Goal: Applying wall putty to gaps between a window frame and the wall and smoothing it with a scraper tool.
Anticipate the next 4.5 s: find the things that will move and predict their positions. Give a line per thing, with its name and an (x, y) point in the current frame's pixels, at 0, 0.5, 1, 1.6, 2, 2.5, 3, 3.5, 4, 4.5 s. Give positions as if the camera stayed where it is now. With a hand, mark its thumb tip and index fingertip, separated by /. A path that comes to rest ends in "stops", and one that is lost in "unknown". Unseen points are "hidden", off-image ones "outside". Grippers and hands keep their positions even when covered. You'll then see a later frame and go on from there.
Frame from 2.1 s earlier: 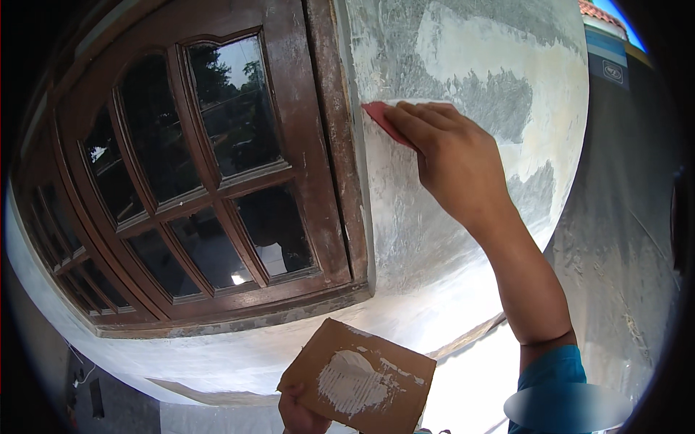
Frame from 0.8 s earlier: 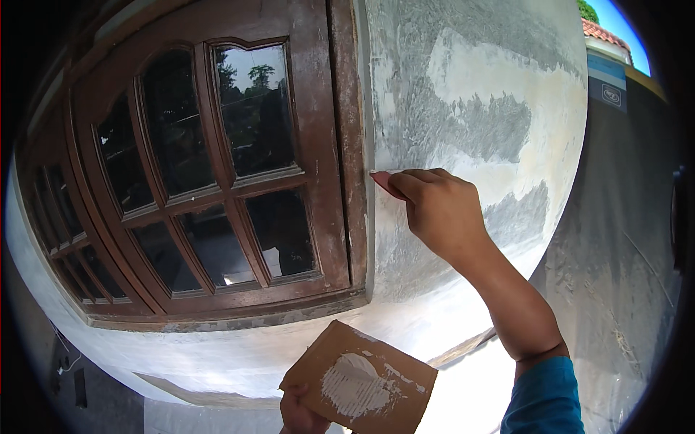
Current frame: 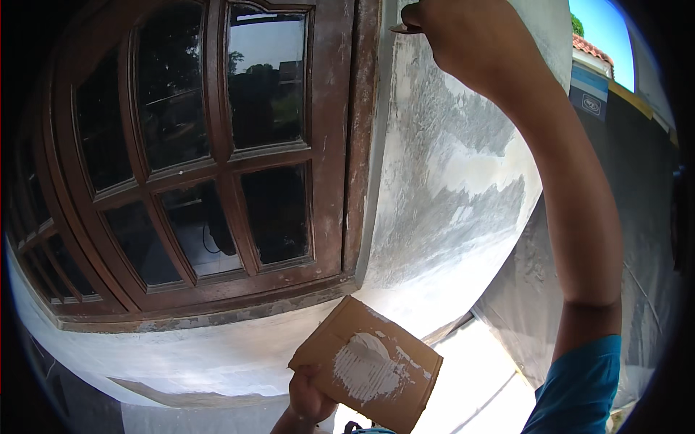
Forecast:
red plastic putty scraper: (408, 28) (420, 134) (416, 159) (440, 129) (423, 87) (424, 69) (425, 116) (396, 72) (396, 66) (391, 80)
cardboard palette with white putty: (367, 363) (355, 376) (351, 375) (350, 373) (352, 375) (357, 376) (367, 380) (367, 382) (361, 378) (356, 375)
left hand: (314, 365)/(335, 344) (306, 361)/(336, 351) (301, 357)/(330, 349) (302, 357)/(328, 349) (305, 360)/(333, 353) (312, 363)/(339, 354) (324, 370)/(349, 363) (324, 373)/(349, 369) (325, 371)/(349, 367) (306, 379)/(329, 368)
right hand: (432, 22)/(406, 21) (405, 160)/(408, 162) (412, 157)/(400, 150) (406, 175)/(413, 175) (431, 123)/(401, 108) (421, 105)/(408, 88) (417, 144)/(414, 145) (397, 96)/(402, 104) (405, 51)/(388, 64) (411, 91)/(374, 78)

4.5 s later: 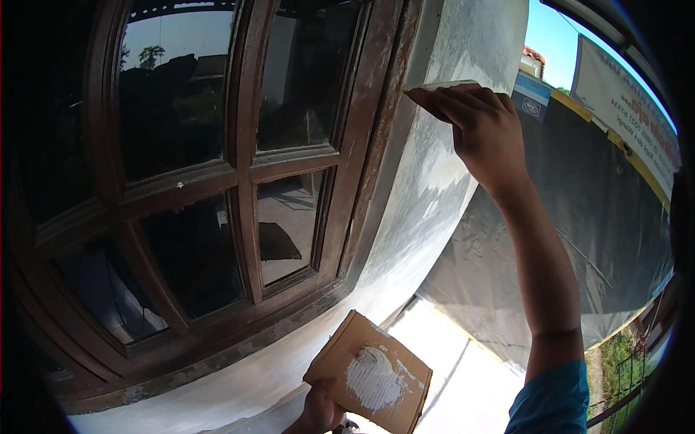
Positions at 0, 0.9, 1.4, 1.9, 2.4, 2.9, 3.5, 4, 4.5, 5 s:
red plastic putty scraper: (441, 98) (463, 111) (435, 148) (433, 187) (440, 173) (459, 147) (442, 227) (419, 300) (411, 346) (459, 349)
cardboard palette with white putty: (369, 372) (367, 362) (380, 354) (380, 353) (386, 356) (390, 357) (402, 351) (373, 372) (371, 369) (417, 369)
left hand: (323, 390)/(337, 373) (326, 391)/(334, 373) (349, 383)/(357, 378) (351, 383)/(359, 377) (361, 390)/(347, 364) (364, 389)/(352, 364) (371, 372)/(376, 350) (339, 391)/(345, 369) (346, 402)/(353, 379) (407, 396)/(400, 376)
right hand: (456, 111)/(426, 91) (478, 130)/(467, 103) (450, 151)/(434, 149) (433, 204)/(423, 189) (432, 199)/(431, 180) (438, 190)/(438, 185) (435, 100)/(436, 94) (430, 309)/(422, 292) (423, 359)/(419, 348) (465, 349)/(461, 339)

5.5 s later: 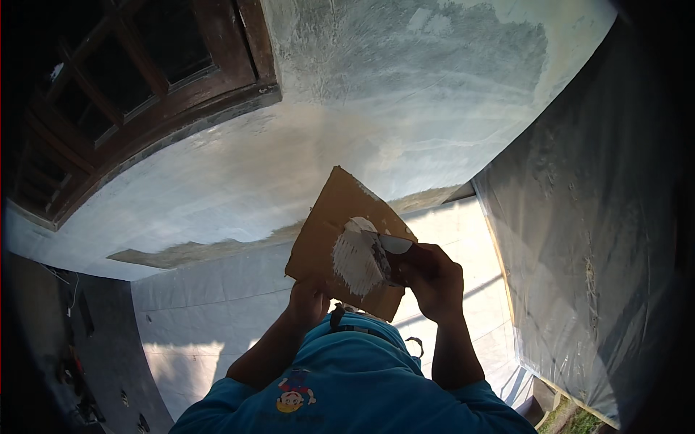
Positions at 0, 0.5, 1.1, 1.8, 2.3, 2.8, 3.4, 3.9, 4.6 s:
red plastic putty scraper: (399, 258) (415, 258) (410, 257) (413, 253) (407, 254) (375, 261) (377, 260) (372, 260) (413, 228)
cardboard palette with white putty: (352, 246) (354, 254) (357, 254) (357, 251) (360, 248) (356, 247) (355, 247) (350, 243) (341, 221)
left hand: (322, 285)/(332, 263) (316, 275)/(337, 255) (320, 275)/(340, 257) (323, 276)/(344, 250) (329, 275)/(346, 252) (341, 267)/(351, 247) (342, 266)/(350, 245) (327, 264)/(338, 243) (298, 223)/(312, 231)
right hand: (402, 267)/(406, 248) (420, 263)/(423, 243) (414, 261)/(413, 242) (417, 257)/(418, 241) (412, 259)/(410, 242) (395, 268)/(388, 258) (398, 267)/(391, 254) (393, 269)/(386, 254) (414, 238)/(416, 220)

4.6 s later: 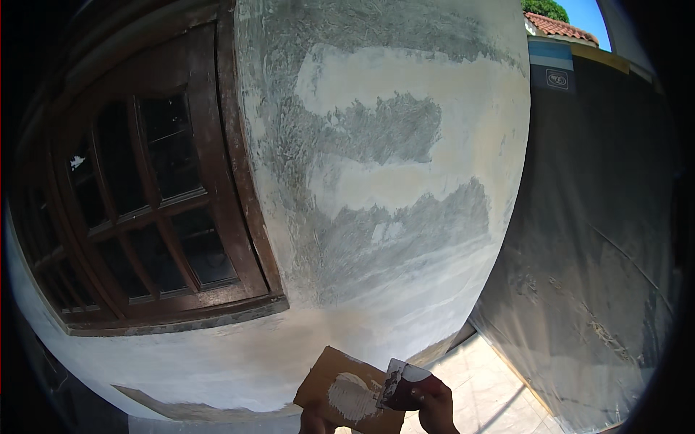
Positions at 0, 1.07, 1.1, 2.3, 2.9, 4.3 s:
red plastic putty scraper: (409, 386) (485, 108) (484, 94) (446, 66) (452, 43) (435, 74)
cardboard palette with white putty: (350, 394) (395, 338) (396, 338) (394, 333) (402, 332) (406, 338)
left hand: (313, 399)/(326, 404) (360, 357)/(363, 370) (359, 357)/(363, 368) (364, 357)/(370, 361) (367, 353)/(368, 369) (370, 360)/(373, 370)
right hand: (411, 394)/(411, 380) (495, 120)/(491, 110) (493, 98)/(488, 89) (455, 73)/(445, 65) (468, 56)/(452, 41) (452, 87)/(435, 76)

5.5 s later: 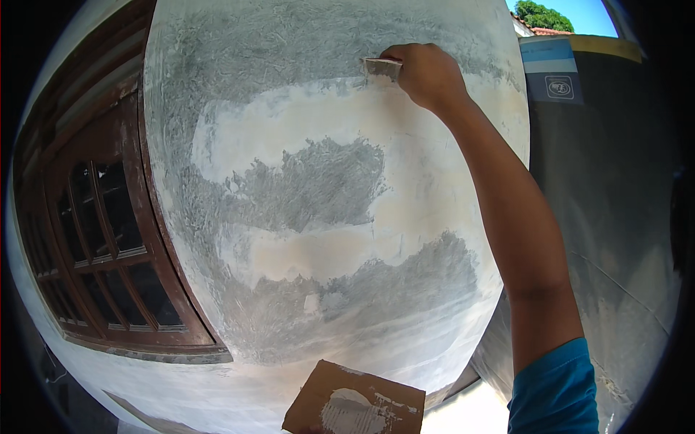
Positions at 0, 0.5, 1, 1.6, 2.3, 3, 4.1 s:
red plastic putty scraper: (383, 66) (373, 68) (358, 89) (339, 143) (346, 188) (394, 376) outside
cardboard palette with white putty: (355, 409) (354, 408) (352, 408) (353, 413) (351, 417) (344, 429) outside
left hand: (313, 423)/outside (310, 421)/(310, 433) (309, 417)/(313, 429) (310, 425)/outside (302, 428)/outside outside/(315, 429) outside
right hand: (413, 66)/(390, 59) (399, 72)/(379, 64) (383, 101)/(366, 95) (365, 138)/(339, 132) (362, 190)/(358, 190) (407, 389)/(394, 372) outside

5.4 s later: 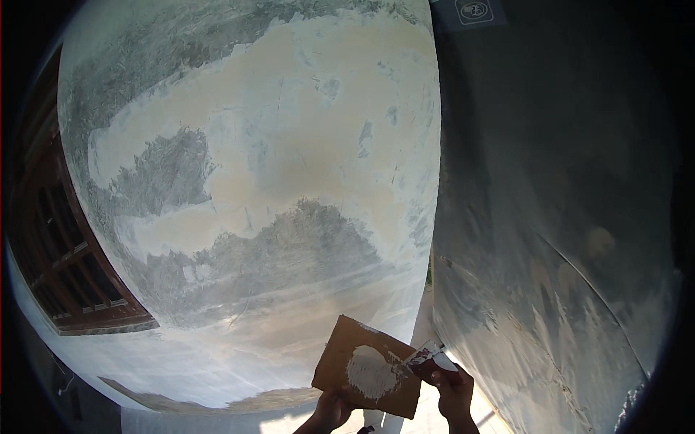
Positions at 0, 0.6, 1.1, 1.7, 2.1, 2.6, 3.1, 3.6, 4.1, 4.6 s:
red plastic putty scraper: (432, 363) (418, 312) (424, 305) (428, 313) (429, 313) (431, 311) (428, 315) (423, 321) (421, 328) (424, 318)
cardboard palette with white putty: (367, 367) (354, 324) (371, 329) (387, 339) (399, 336) (401, 337) (402, 335) (392, 339) (390, 337) (396, 335)
left hand: (338, 387)/(355, 376) (343, 366)/(348, 338) (359, 361)/(367, 336) (355, 362)/(373, 347) (364, 358)/(382, 344) (364, 360)/(381, 346) (366, 358)/(383, 342) (371, 360)/(379, 343) (378, 356)/(381, 339) (387, 363)/(383, 340)
right hand: (433, 374)/(433, 364) (421, 316)/(417, 306) (430, 312)/(423, 301) (441, 308)/(431, 304) (436, 310)/(429, 308) (442, 307)/(433, 303) (440, 309)/(433, 308) (435, 327)/(425, 319) (435, 333)/(421, 321) (434, 323)/(425, 315)

